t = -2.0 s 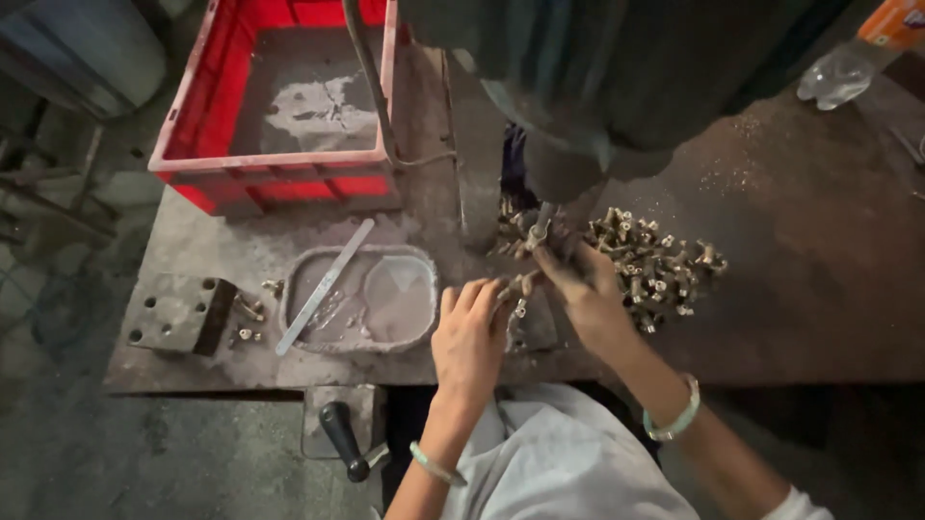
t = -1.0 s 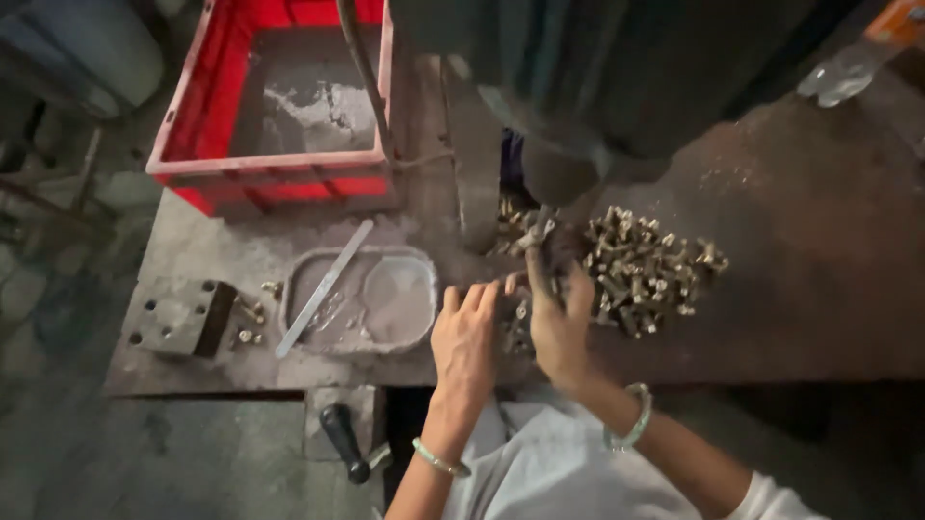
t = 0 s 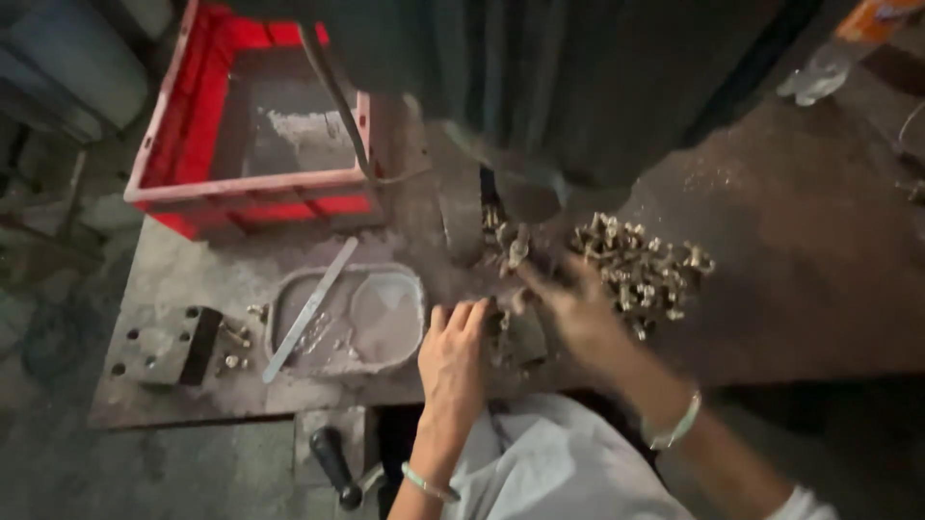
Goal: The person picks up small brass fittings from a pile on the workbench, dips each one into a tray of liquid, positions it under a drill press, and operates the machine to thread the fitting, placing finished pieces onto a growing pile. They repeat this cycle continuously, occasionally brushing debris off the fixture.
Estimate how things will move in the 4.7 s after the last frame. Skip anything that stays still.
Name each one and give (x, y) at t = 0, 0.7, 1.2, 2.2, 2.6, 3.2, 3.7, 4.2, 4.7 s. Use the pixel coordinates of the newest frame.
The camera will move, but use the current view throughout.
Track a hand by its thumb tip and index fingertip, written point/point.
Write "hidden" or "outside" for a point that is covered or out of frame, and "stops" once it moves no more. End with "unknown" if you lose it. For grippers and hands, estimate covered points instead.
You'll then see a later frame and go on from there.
brass fitting: hidden (461, 340) (465, 346) (490, 309) stops
brass fitting: (503, 325) (503, 325) (503, 325) (503, 325) (503, 325) (527, 253) (512, 243) (523, 251) (523, 244)
left hand: (475, 337)/(482, 296) (460, 351)/(446, 327) (463, 353)/(448, 326) (488, 401)/(489, 384) (475, 337)/(470, 313) (524, 276)/(489, 238) (531, 350)/(536, 320) (574, 326)/(584, 304) (556, 396)/(573, 391)
right hand: (531, 257)/(521, 253) (518, 266)/(508, 261) (523, 267)/(510, 262) (552, 411)/(552, 390) (539, 341)/(528, 324) (539, 276)/(530, 271) (514, 266)/(506, 262) (515, 270)/(533, 261) (484, 272)/(491, 256)

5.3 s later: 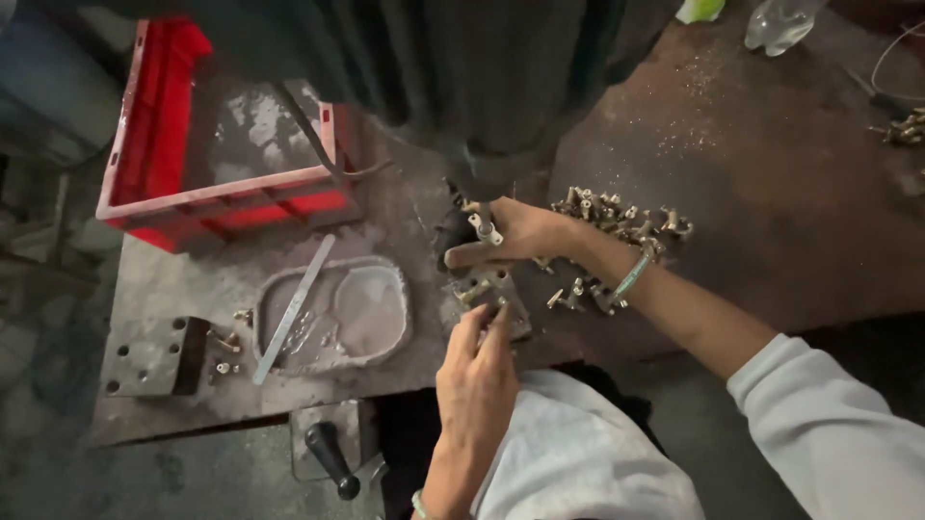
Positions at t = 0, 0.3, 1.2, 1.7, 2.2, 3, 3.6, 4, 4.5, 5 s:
brass fitting: (471, 292) (471, 292) (471, 292) (471, 292) (471, 292) (466, 302) (461, 310) (451, 343) (407, 282) (456, 311)
brass fitting: (486, 228) (474, 245) (472, 250) (479, 246) (478, 246) (475, 249) (483, 244) (478, 250) (476, 245) (516, 289)
brass fitting: (493, 309) (486, 314) (470, 328) stops
left hand: (502, 346)/(505, 307) (520, 329)/(518, 305) (369, 343)/(373, 330) (385, 348)/(386, 336) (472, 362)/(465, 351) (476, 344)/(473, 314) (463, 325)/(456, 304) (450, 355)/(444, 330) (415, 309)/(376, 273) (475, 322)/(468, 296)
right hand: (449, 267)/(476, 262) (439, 269)/(476, 277) (437, 232)/(455, 252) (440, 238)/(450, 250) (438, 240)/(447, 250) (439, 234)/(454, 248) (445, 233)/(473, 254) (440, 235)/(457, 256) (447, 235)/(444, 233) (521, 301)/(514, 288)

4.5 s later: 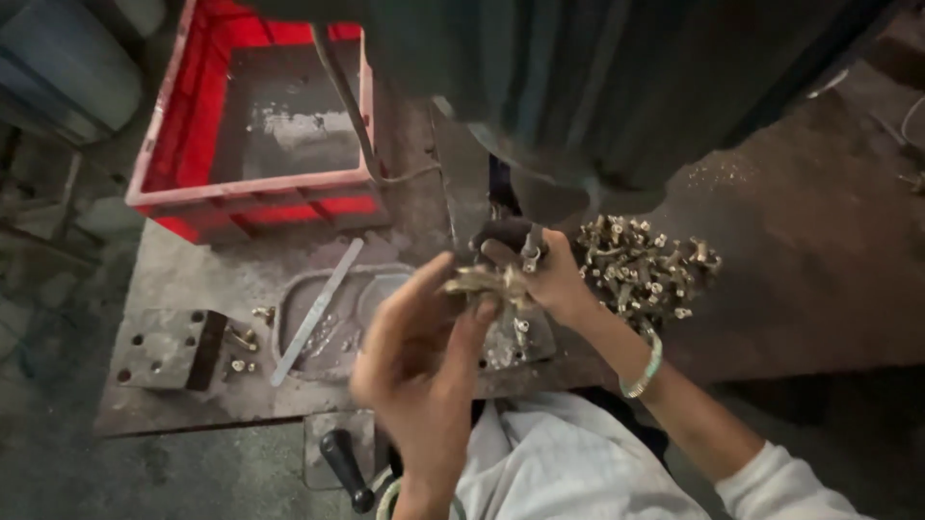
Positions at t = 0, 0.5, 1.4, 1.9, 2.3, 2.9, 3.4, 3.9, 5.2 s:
brass fitting: (480, 283) (503, 317) (506, 309) stops
brass fitting: (530, 253) (555, 300) (538, 300) hidden hidden hidden hidden hidden hidden
brass fitting: (522, 332) (522, 332) (530, 276) (534, 245) (534, 259) (538, 247) (536, 243) (550, 243) (543, 254)
left hand: (485, 310)/(450, 272) (521, 329)/(515, 303) (545, 316)/(527, 285) (553, 341)/(552, 308) (588, 320)/(581, 308) (553, 347)/(565, 313) (587, 299)/(592, 291) (475, 387)/(489, 355) (504, 383)/(497, 370)
right hand: (500, 240)/(494, 238) (557, 313)/(551, 299) (525, 312)/(518, 285) (489, 244)/(500, 253) (497, 256)/(515, 271) (507, 271)/(523, 275) (494, 267)/(496, 260) (504, 241)/(518, 260) (503, 243)/(508, 261)

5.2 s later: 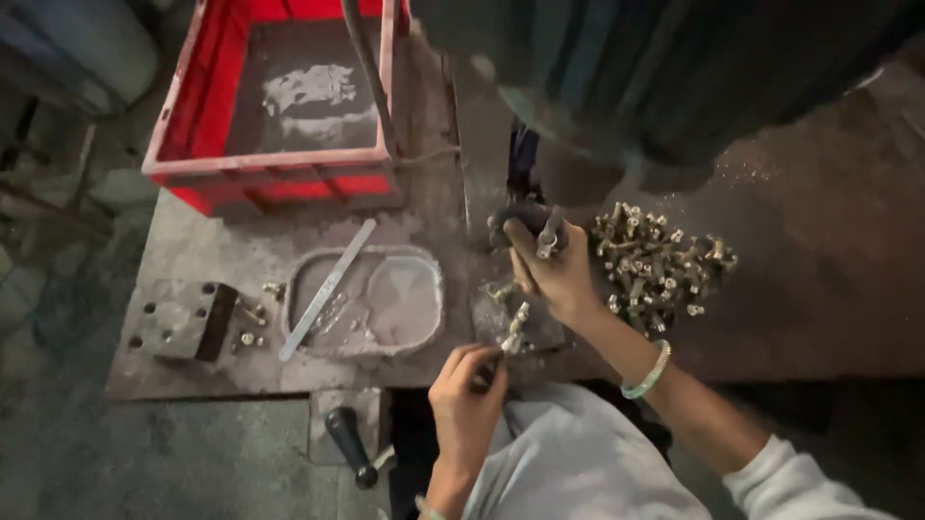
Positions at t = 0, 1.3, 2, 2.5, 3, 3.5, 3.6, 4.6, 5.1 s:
brass fitting: (502, 292) (499, 319) hidden hidden (502, 296) stops
brass fitting: (549, 238) (553, 236) (541, 263) (552, 276) hidden hidden hidden hidden hidden
brass fitting: (519, 319) (519, 319) (519, 319) (519, 319) (519, 319) (546, 264) (550, 242) (542, 241) (539, 243)
left hand: (504, 368)/(497, 354) (500, 331)/(491, 308) (522, 306)/(529, 274) (510, 287)/(517, 253) (466, 381)/(474, 362) (551, 291)/(538, 259) (553, 264)/(529, 227) (568, 304)/(575, 294) (573, 353)/(580, 317)
right hand: (509, 226)/(514, 245) (513, 224)/(516, 239) (515, 268)/(514, 251) (536, 268)/(542, 248) (573, 372)/(560, 339) (550, 294)/(540, 273) (554, 272)/(544, 256) (543, 260)/(539, 257) (565, 256)/(550, 243)

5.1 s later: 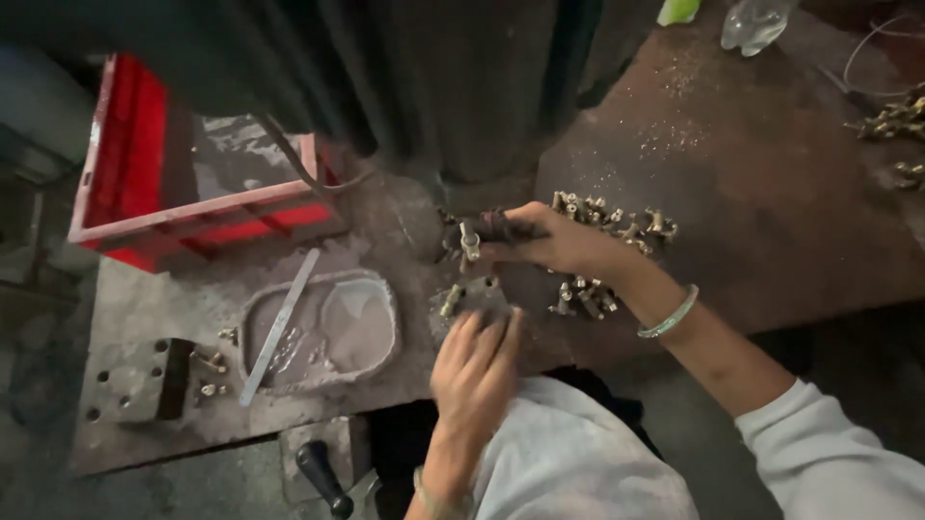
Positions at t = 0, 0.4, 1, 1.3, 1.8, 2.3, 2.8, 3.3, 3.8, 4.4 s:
brass fitting: (452, 299) (452, 299) (452, 299) (452, 299) (452, 299) (452, 299) (452, 299) (456, 300) (450, 326) hidden
brass fitting: (468, 243) (476, 238) (474, 241) (457, 243) (450, 250) (447, 242) (455, 251) (462, 244) (465, 246) (490, 296)
left hand: (511, 348)/(511, 312) (484, 324)/(474, 290) (487, 371)/(484, 346) (341, 356)/(351, 341) (350, 362)/(360, 350) (455, 367)/(449, 357) (481, 359)/(473, 345) (450, 321)/(438, 294) (448, 337)/(435, 311) (447, 316)/(451, 279)
right hand: (499, 252)/(484, 240) (493, 252)/(477, 244) (488, 260)/(482, 256) (486, 257)/(477, 255) (482, 260)/(471, 256) (485, 256)/(475, 251) (484, 260)/(472, 254) (487, 258)/(478, 256) (486, 262)/(475, 261) (518, 300)/(509, 280)

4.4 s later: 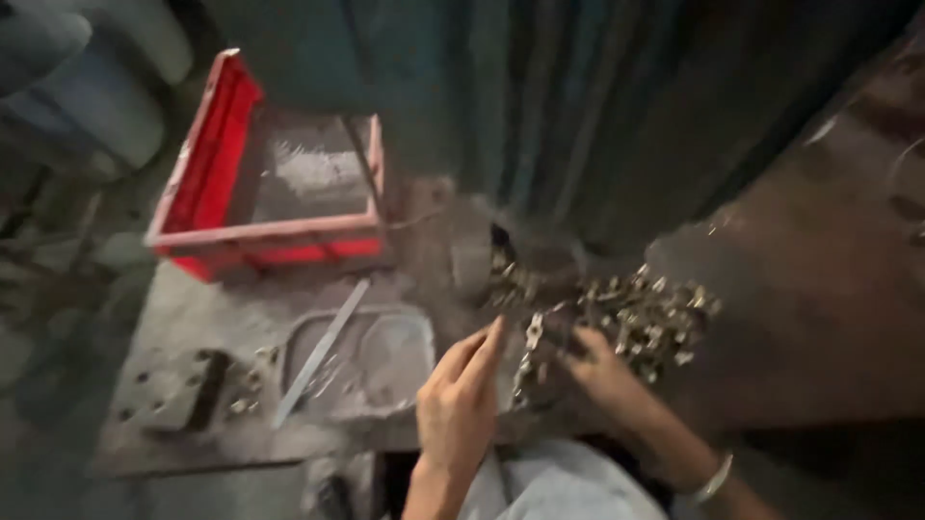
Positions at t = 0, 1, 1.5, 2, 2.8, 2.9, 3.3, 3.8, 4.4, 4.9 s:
brass fitting: (522, 376) (528, 293) (539, 280) (543, 269) (553, 275) (546, 278) (542, 278) (528, 279) (526, 287) (528, 290)
brass fitting: hidden hidden hidden hidden (535, 365) (528, 321) (525, 337) stops
left hand: (495, 345)/(505, 309) (534, 317)/(518, 287) (566, 345)/(570, 322) (584, 336)/(558, 311) (535, 376)/(535, 339) (529, 366)/(528, 323) (589, 368)/(592, 353) (393, 378)/(405, 360) (426, 382)/(431, 371) (521, 379)/(515, 364)
right hand: (553, 338)/(546, 317) (539, 322)/(532, 305) (527, 301)/(521, 295) (529, 295)/(531, 276) (546, 287)/(530, 282) (545, 287)/(529, 275) (530, 297)/(524, 287) stops

